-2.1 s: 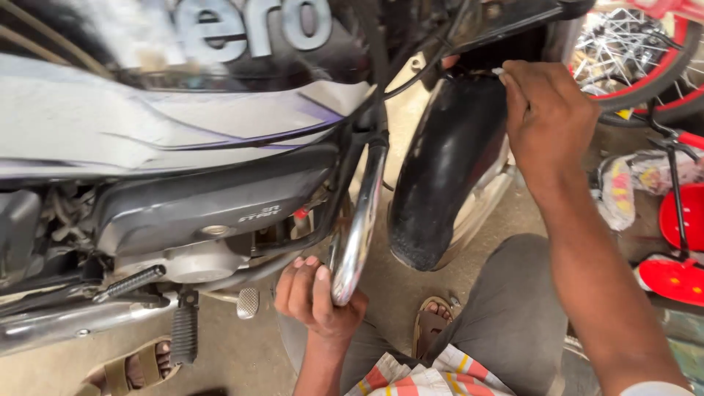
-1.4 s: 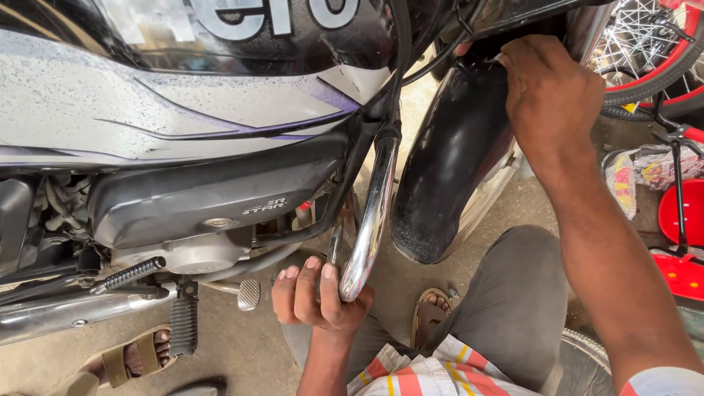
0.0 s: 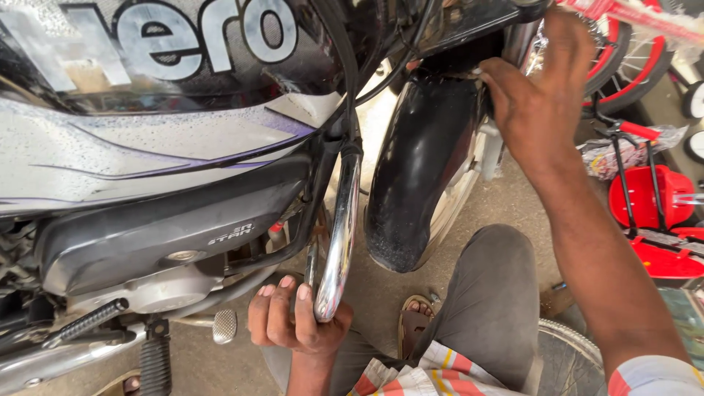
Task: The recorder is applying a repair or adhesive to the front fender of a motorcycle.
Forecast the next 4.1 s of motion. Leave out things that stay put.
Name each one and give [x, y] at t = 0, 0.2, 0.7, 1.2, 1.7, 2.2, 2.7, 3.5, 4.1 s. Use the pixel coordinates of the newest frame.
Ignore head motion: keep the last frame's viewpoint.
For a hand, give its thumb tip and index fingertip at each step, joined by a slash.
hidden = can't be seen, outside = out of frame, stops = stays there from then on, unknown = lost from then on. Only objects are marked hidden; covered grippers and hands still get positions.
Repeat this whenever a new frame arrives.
small glue tube with white nozzle: [479, 73] [477, 69] [477, 70] [480, 68] [481, 67] [481, 69] [483, 74] [484, 76] [510, 85]
right hand: [492, 85]/[491, 68] [485, 74]/[486, 65] [484, 73]/[486, 63] [491, 79]/[492, 67] [493, 80]/[492, 62] [492, 87]/[492, 72] [494, 91]/[491, 76] [494, 86]/[493, 78] [511, 95]/[516, 83]

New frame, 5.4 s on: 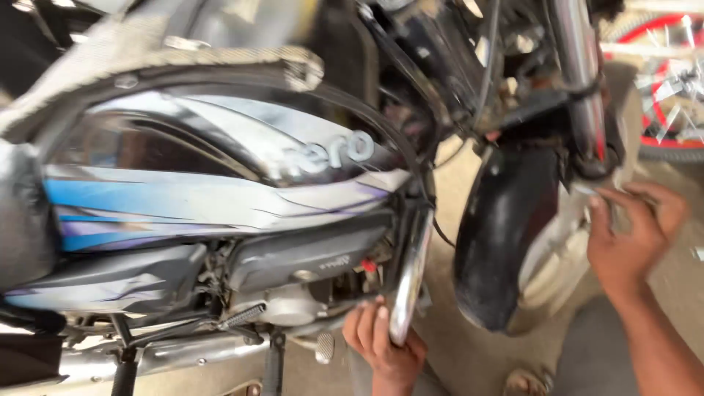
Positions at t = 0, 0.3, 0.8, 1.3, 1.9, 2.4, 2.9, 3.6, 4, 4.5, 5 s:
small glue tube with white nozzle: [585, 190] [571, 179] [559, 156] [565, 161] [563, 161] [560, 153] [566, 167] [542, 129] [537, 131] [528, 131] [522, 130]
left hand: [396, 318]/[379, 311] [389, 316]/[374, 317] [394, 315]/[374, 313] [396, 313]/[372, 313] [389, 307]/[372, 309] [395, 310]/[371, 312] [393, 310]/[368, 311] [384, 302]/[364, 300] [382, 306]/[362, 295] [377, 314]/[361, 301] [372, 317]/[365, 309]
right hand: [591, 199]/[597, 196] [577, 185]/[585, 180] [563, 160]/[570, 156] [570, 168]/[576, 161] [565, 168]/[575, 160] [561, 159]/[567, 153] [571, 177]/[580, 168] [551, 139]/[549, 133] [541, 138]/[543, 135] [535, 137]/[537, 128] [530, 136]/[532, 124]

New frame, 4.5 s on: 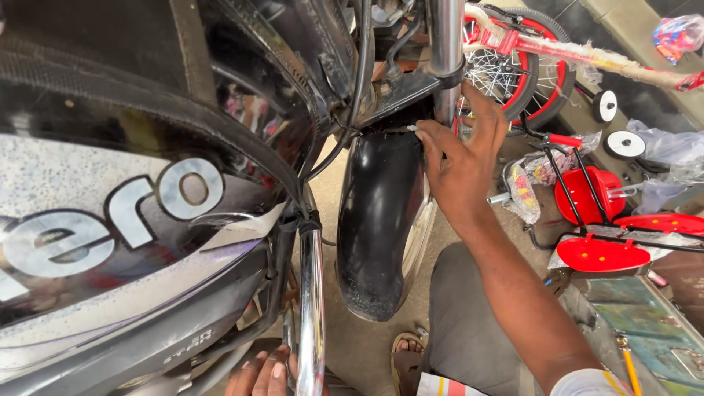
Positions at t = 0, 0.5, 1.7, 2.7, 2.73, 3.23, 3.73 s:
small glue tube with white nozzle: [414, 128] [408, 127] [462, 143] [475, 177] [475, 177] [459, 151] [452, 161]
left hand: [296, 360]/[274, 359] [291, 366]/[281, 364] [309, 373]/[289, 370] [316, 362]/[305, 363] [318, 363]/[306, 366] [314, 364]/[298, 373] [314, 369]/[300, 365]
right hand: [421, 133]/[422, 124] [416, 132]/[417, 121] [465, 150]/[469, 142] [482, 185]/[491, 176] [481, 185]/[490, 175] [462, 160]/[466, 151] [458, 167]/[462, 156]

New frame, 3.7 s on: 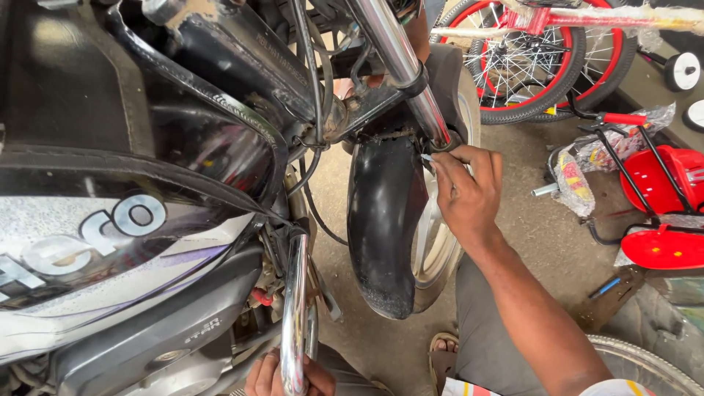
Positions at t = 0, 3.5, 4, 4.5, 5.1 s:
small glue tube with white nozzle: [428, 158] [442, 134] [438, 127] hidden hidden
right hand: [436, 163]/[436, 153] [448, 144]/[449, 134] [454, 127]/[453, 121] [451, 128]/[431, 116] [453, 124]/[435, 116]

